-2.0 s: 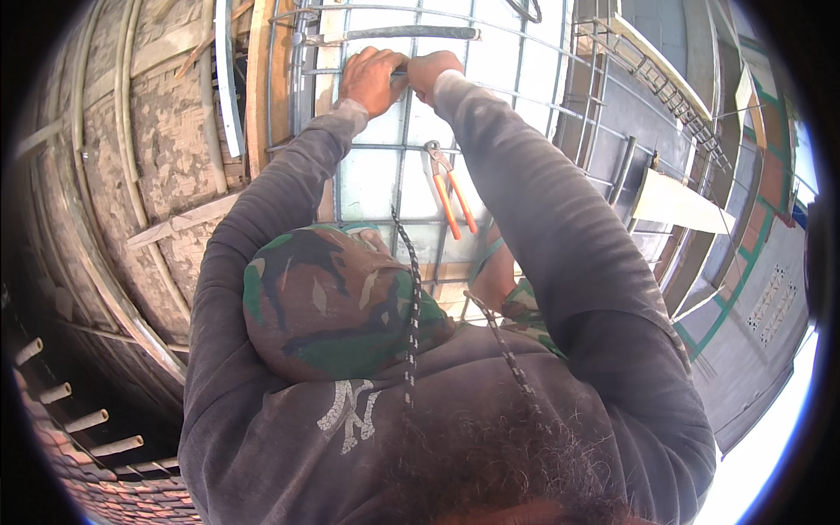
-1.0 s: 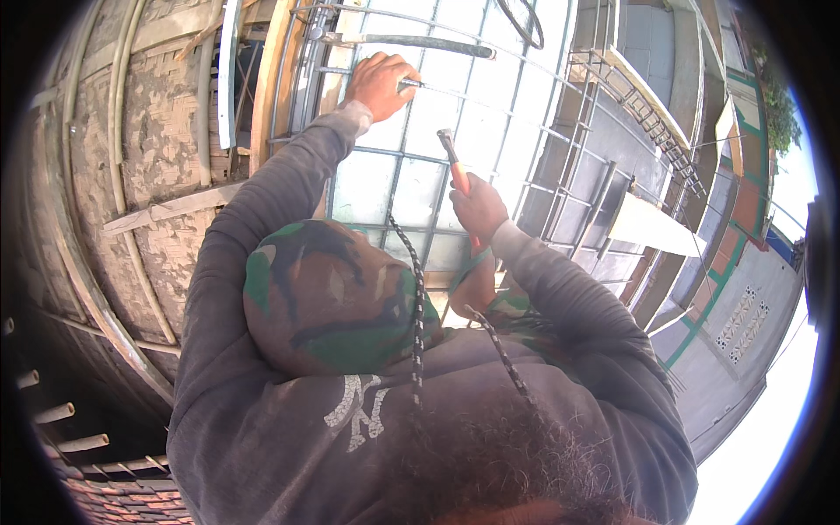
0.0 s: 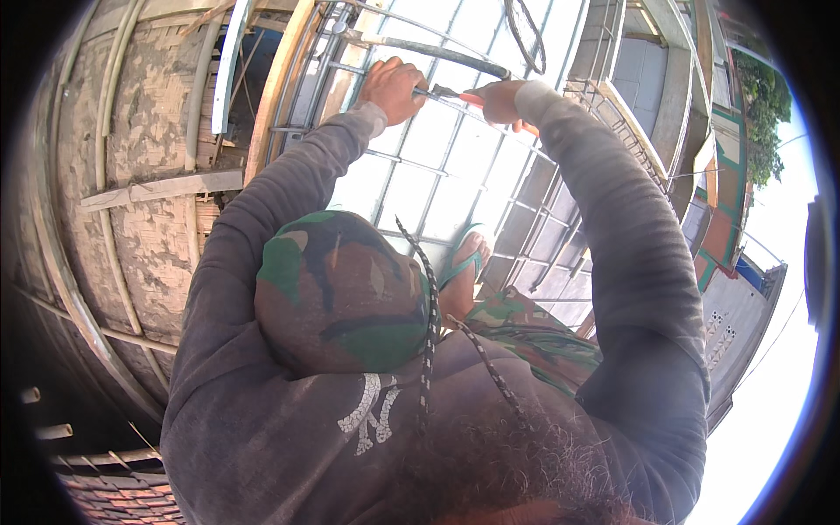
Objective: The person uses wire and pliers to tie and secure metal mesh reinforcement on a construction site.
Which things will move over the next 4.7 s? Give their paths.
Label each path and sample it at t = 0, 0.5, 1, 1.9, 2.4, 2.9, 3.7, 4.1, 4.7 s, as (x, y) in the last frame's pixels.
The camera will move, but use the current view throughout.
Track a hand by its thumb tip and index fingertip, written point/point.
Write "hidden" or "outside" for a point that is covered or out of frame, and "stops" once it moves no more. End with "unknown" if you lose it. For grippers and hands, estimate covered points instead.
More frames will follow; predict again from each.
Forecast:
orange-handled pliers: (472, 100) (472, 98) (470, 99) (461, 96) (463, 104) (455, 135) (471, 119) (452, 140) (457, 117)
left hand: (420, 98)/(418, 89) (422, 97)/(420, 90) (420, 99)/(419, 89) (420, 101)/(420, 90) (412, 103)/(416, 87) (327, 161)/(328, 136) unknown
right hand: (497, 115)/(481, 97) (492, 113)/(475, 95) (498, 117)/(473, 99) (481, 107)/(481, 107) (475, 127)/(487, 125) (434, 144)/(441, 149) (488, 132)/(498, 132) (450, 137)/(447, 153) (472, 141)/(481, 130)

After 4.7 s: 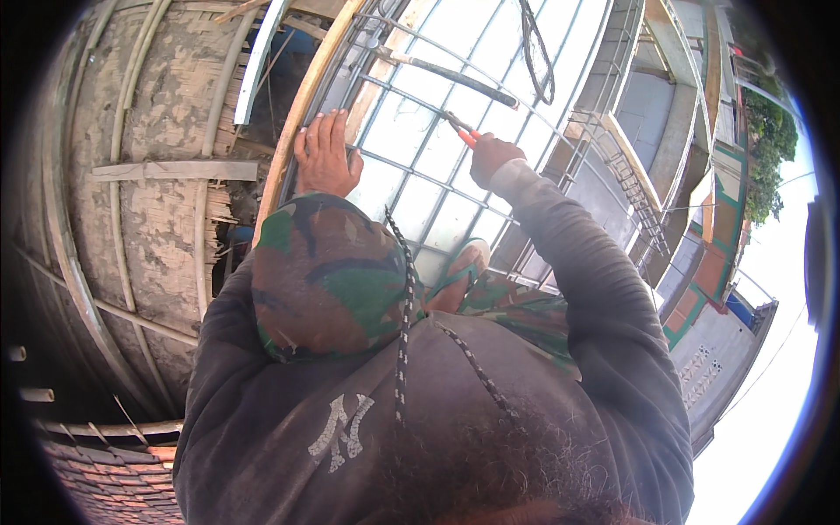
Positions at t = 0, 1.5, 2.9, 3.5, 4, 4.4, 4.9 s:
orange-handled pliers: (469, 138) (459, 157) (463, 154) (468, 138) (393, 127) (505, 222) (498, 200)
right hand: (479, 161)/(489, 151) (445, 147)/(439, 157) (462, 175)/(482, 163) (483, 159)/(494, 159) (404, 160)/(411, 163) (514, 241)/(524, 239) (501, 224)/(496, 193)

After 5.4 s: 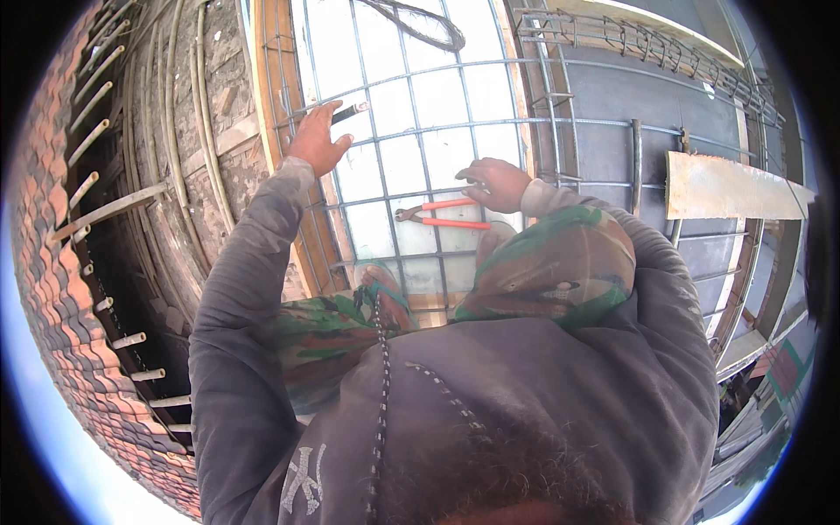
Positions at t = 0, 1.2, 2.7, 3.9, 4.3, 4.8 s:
metal bar tool with black grip: (346, 113) (344, 122) (320, 75) (380, 98) (395, 96) (447, 107)
left hand: (345, 135)/(335, 103) (323, 196)/(321, 193) (287, 85)/(280, 90) (380, 117)/(382, 112) (388, 111)/(385, 104) (378, 102)/(372, 85)
right hand: (470, 193)/(461, 175) (381, 125)/(396, 118) (391, 71)/(399, 55) (447, 107)/(454, 100) (456, 103)/(461, 86) (474, 61)/(474, 46)

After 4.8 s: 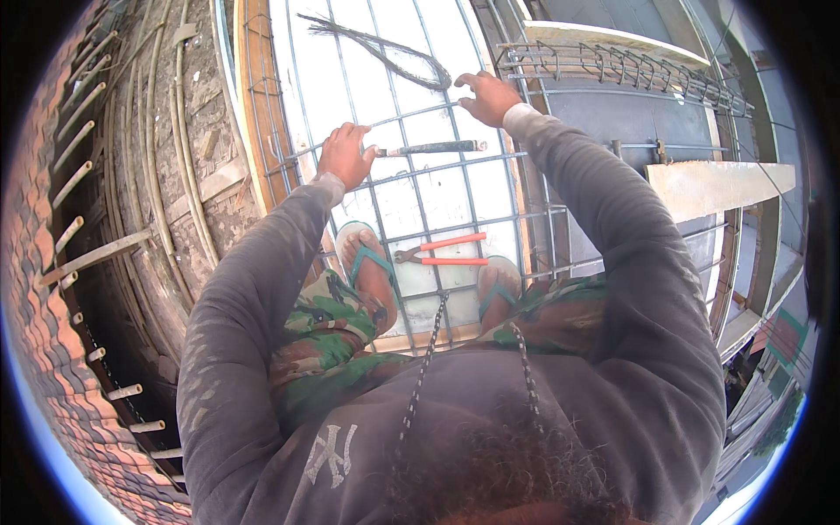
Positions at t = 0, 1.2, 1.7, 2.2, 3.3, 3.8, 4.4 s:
bundle of tie wire: (385, 52) (479, 9) outside outside (400, 2) outside (359, 22)
thin strand of tie wire: hidden hidden hidden hidden (539, 96) hidden (572, 66)
left hand: (372, 146)/(365, 128) outside outside outside outside/(399, 1) outside outside
right hand: (463, 101)/(462, 85) (511, 99)/(513, 92) (523, 115)/(532, 106) (509, 99)/(510, 97) (563, 139)/(566, 133) (787, 127)/(770, 102) (576, 93)/(591, 76)

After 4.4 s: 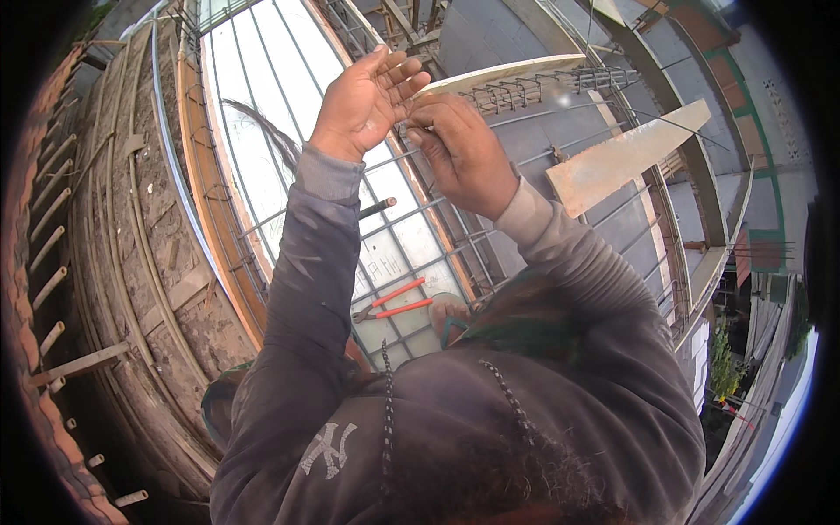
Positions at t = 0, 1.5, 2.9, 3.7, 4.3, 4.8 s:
thin strand of tie wire: (404, 121) (373, 114) (441, 85) (470, 94) (439, 92) (446, 98)
left hand: (366, 48)/(406, 58) (283, 73)/(301, 62) (420, 83)/(451, 98) (465, 94)/(463, 88) (431, 55)/(425, 52) (439, 79)/(436, 69)
right hand: (414, 136)/(417, 121) (421, 139)/(419, 139) (462, 92)/(453, 81) (480, 92)/(468, 93) (454, 114)/(447, 111) (457, 108)/(444, 109)

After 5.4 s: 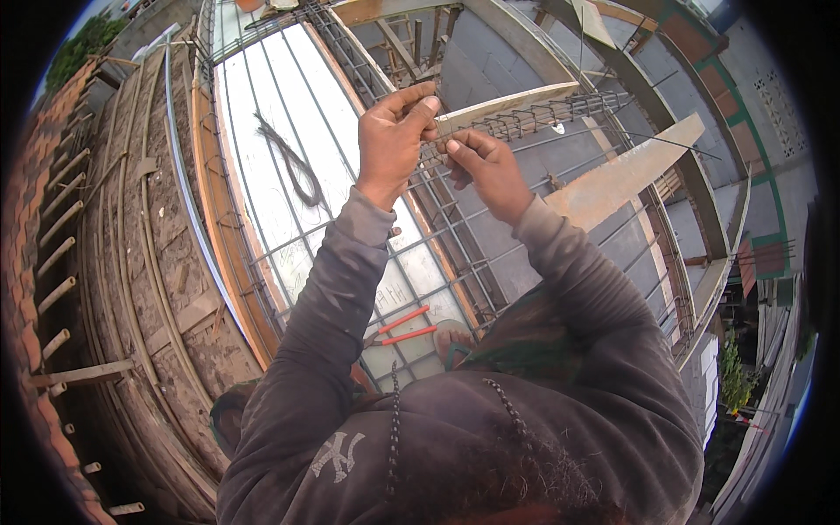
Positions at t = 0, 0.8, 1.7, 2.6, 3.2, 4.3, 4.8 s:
thin strand of tie wire: (440, 127) (447, 126) (368, 134) (444, 128) (449, 132) (411, 133) (408, 128)
left hand: (435, 103)/(433, 92) (443, 109)/(443, 101) (287, 97)/(293, 94) (422, 107)/(430, 109) (441, 121)/(438, 106) (297, 125)/(306, 116) (291, 111)/(300, 102)
right hand: (451, 143)/(441, 151) (458, 140)/(446, 138) (477, 167)/(468, 166) (457, 144)/(453, 138) (464, 144)/(461, 127) (529, 130)/(524, 127) (552, 141)/(550, 137)

